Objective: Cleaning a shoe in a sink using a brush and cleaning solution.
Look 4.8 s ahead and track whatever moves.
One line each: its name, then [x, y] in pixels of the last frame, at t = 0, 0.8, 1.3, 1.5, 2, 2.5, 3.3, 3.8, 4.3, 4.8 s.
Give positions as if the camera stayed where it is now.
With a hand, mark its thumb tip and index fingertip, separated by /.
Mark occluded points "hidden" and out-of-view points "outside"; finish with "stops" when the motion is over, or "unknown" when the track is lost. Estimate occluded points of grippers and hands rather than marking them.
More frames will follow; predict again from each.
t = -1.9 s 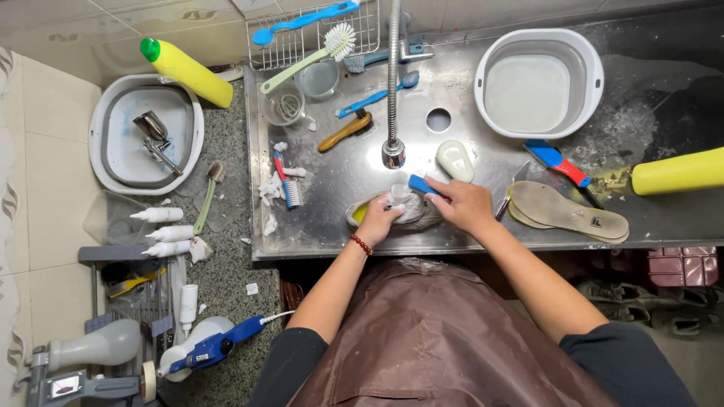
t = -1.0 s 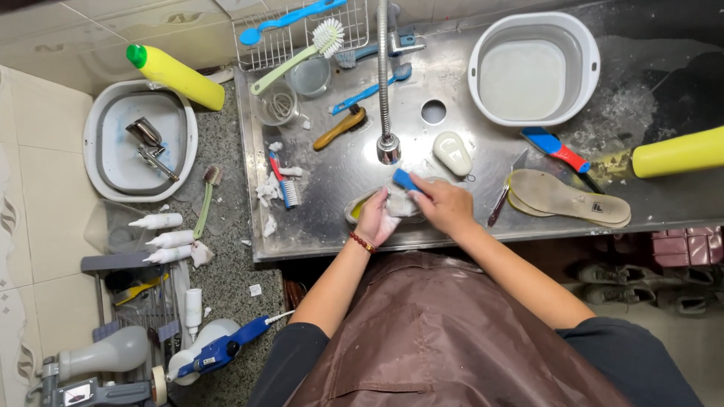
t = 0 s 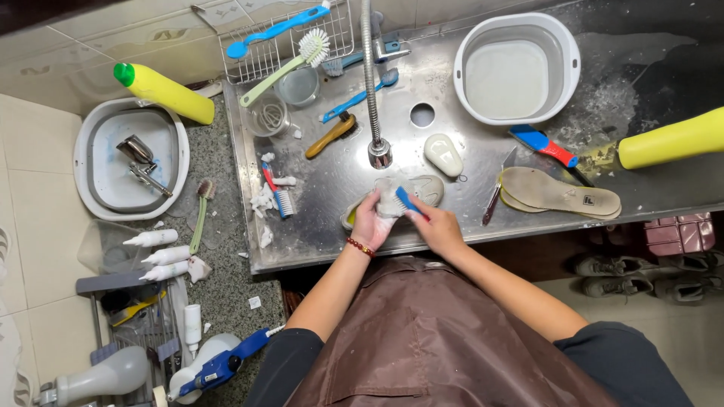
blue and red scrub brush: [413, 205] [410, 209] [415, 199] [420, 184] [405, 187] [398, 214] [430, 196] [463, 196] stops
flexible chrome faucet: [371, 85] [371, 85] [371, 85] [371, 85] [371, 85] [371, 85] [371, 85] [371, 85] [379, 86] [369, 100]
left hand: [377, 189]/[391, 182] [384, 196]/[398, 171] [379, 190]/[393, 168] [380, 192]/[393, 173] [368, 186]/[390, 178] [367, 180]/[394, 173] [364, 175]/[390, 170] [376, 175]/[388, 162] [370, 175]/[384, 163] [383, 182]/[387, 178]
right hand: [410, 214]/[411, 196] [408, 220]/[409, 199] [411, 208]/[415, 189] [416, 192]/[418, 175] [401, 197]/[401, 179] [401, 225]/[391, 208] [427, 206]/[426, 187] [430, 171]/[437, 160] [395, 50]/[391, 41] [381, 160]/[371, 147]

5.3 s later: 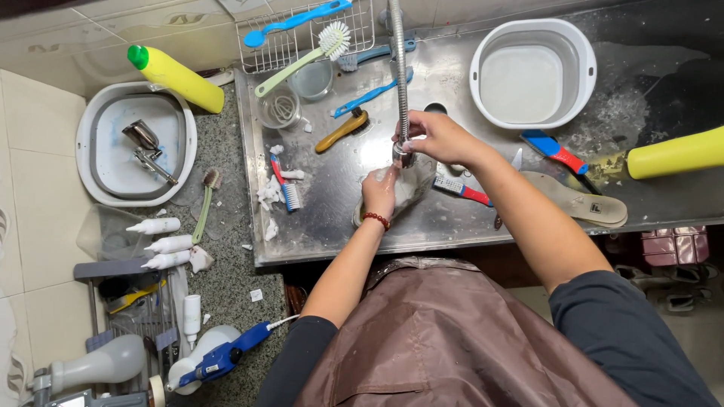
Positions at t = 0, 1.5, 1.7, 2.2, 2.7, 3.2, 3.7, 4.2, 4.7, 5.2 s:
grey sneaker with yellow lining: [405, 185] [407, 182] [407, 184] [400, 189] [390, 196] [386, 188] [384, 182] [389, 186] [399, 189] [401, 187]
flexible chrome faucet: [402, 83] [438, 81] [429, 83] stops
left hand: [394, 168]/[391, 172] [392, 192]/[390, 162] [390, 189]/[388, 166] [383, 178]/[388, 168] [380, 174]/[377, 168] [375, 180]/[368, 173] [373, 182]/[365, 173] [385, 176]/[380, 168] [393, 166]/[393, 164] [398, 167]/[394, 165]
right hand: [405, 149]/[396, 136] [423, 136]/[419, 119] [419, 139]/[413, 122] [413, 173]/[411, 155] [401, 184]/[411, 179] [399, 173]/[393, 161] [392, 167]/[387, 159] [409, 169]/[405, 166] [418, 173]/[411, 163] [418, 178]/[413, 168]

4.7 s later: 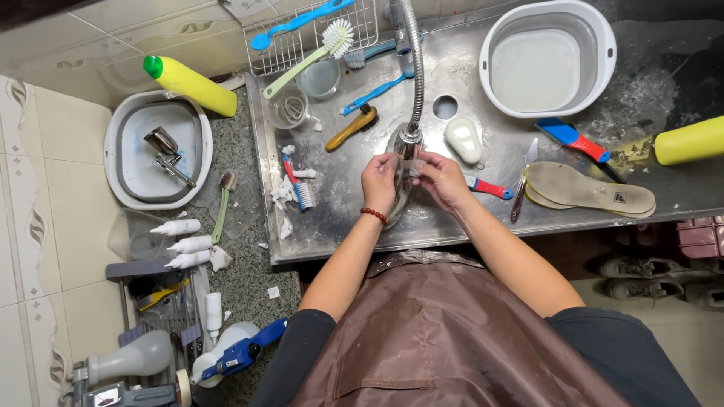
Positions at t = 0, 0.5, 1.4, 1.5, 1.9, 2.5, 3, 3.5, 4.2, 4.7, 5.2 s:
grey sneaker with yellow lining: [402, 181] [404, 179] [403, 178] [403, 179] [402, 178] [401, 178] [400, 177] [403, 178] [379, 187] [377, 190] [372, 175]
flexible chrome faucet: [419, 75] [419, 75] [419, 75] [419, 75] [419, 75] [419, 75] [419, 75] [419, 75] [420, 70] [394, 67] [394, 67]
left hand: [395, 158]/[396, 156] [401, 159]/[397, 157] [403, 170]/[396, 148] [405, 171]/[396, 152] [399, 175]/[397, 159] [401, 174]/[394, 162] [390, 159]/[395, 170] [413, 175]/[404, 162] [354, 149]/[360, 150] [342, 141]/[351, 146] [315, 148]/[323, 160]
right hand: [420, 164]/[413, 154] [420, 170]/[416, 160] [422, 169]/[415, 153] [416, 175]/[411, 155] [415, 160]/[412, 165] [412, 160]/[409, 166] [417, 155]/[416, 177] [422, 178]/[414, 166] [402, 158]/[421, 124] [375, 186]/[387, 144] [388, 164]/[377, 153]

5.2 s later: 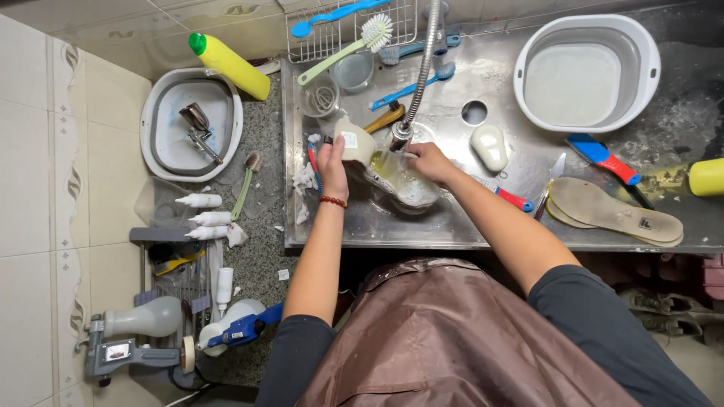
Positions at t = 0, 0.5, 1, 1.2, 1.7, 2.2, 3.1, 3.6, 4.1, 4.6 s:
grey sneaker with yellow lining: [390, 173] [369, 164] [356, 141] [360, 135] [369, 109] [358, 170] [404, 180] [418, 187] [410, 189] [411, 188]
blue and red scrub brush: [508, 198] [508, 198] [508, 198] [508, 198] [508, 198] [508, 198] [508, 198] [508, 198] [489, 184] [564, 113]
flexible chrome faucet: [424, 72] [424, 72] [424, 72] [424, 43] [411, 47] stops
left hand: [338, 139]/[344, 151] [384, 188]/[382, 176] [377, 168]/[336, 127] [377, 164]/[328, 120] [372, 141]/[316, 77] [369, 197]/[356, 176] [414, 211]/[386, 174] [384, 210]/[363, 189] [356, 183]/[362, 180] [358, 185]/[369, 180]
right hand: [408, 164]/[399, 152] [393, 141]/[384, 145] [425, 87]/[420, 52] [446, 74]/[446, 37] [444, 145]/[451, 116] [411, 189]/[409, 164] [431, 190]/[429, 179] [368, 196]/[370, 184] [493, 193]/[499, 178] [576, 134]/[579, 119]

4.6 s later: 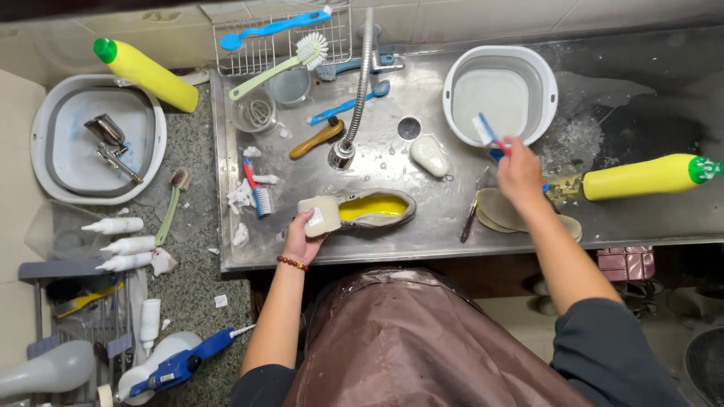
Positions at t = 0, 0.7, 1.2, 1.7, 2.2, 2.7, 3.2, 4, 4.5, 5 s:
grey sneaker with yellow lining: [362, 210] [356, 219] [349, 221] [362, 220] [361, 219] [371, 216] [369, 213] [368, 212] [369, 215] [368, 218]
blue and red scrub brush: [494, 139] [494, 104] [361, 214] [301, 251] [321, 241] [314, 235] [314, 227] [313, 225] [310, 235] [323, 232]
left hand: [309, 211]/[319, 204] [293, 222]/[309, 212] [296, 221]/[317, 213] [292, 220]/[316, 214] [288, 219]/[313, 208] [297, 222]/[318, 217] [302, 221]/[323, 214] [308, 213]/[320, 198] stops
right hand: [505, 156]/[506, 143] [497, 112]/[501, 96] [373, 217]/[371, 201] [319, 250]/[321, 233] [329, 245]/[335, 227] [327, 240]/[327, 224] [325, 232]/[324, 217] [320, 236]/[324, 216] [319, 240]/[319, 220] [332, 232]/[330, 213]

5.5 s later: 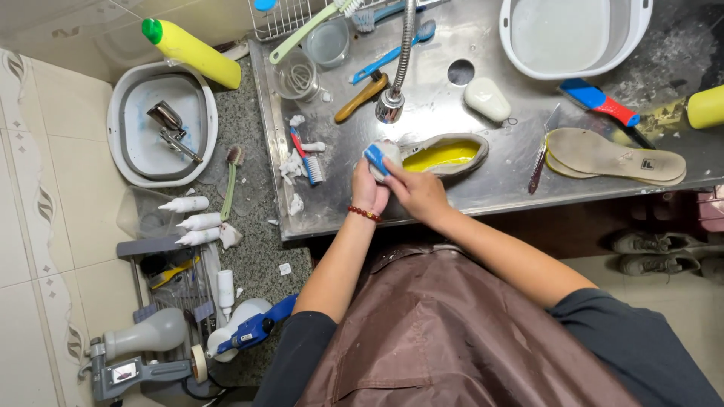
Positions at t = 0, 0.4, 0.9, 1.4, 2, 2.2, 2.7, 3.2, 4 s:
blue and red scrub brush: [384, 166] [398, 145] [383, 158] [383, 155] [382, 167] [393, 154] [395, 171] [391, 174] [392, 167]
right hand: [392, 171]/[389, 153] [397, 163]/[396, 145] [394, 166]/[392, 146] [391, 164]/[391, 143] [389, 173]/[388, 151] [395, 164]/[397, 145] [400, 184]/[392, 165] [398, 181]/[390, 166] [396, 175]/[393, 155]

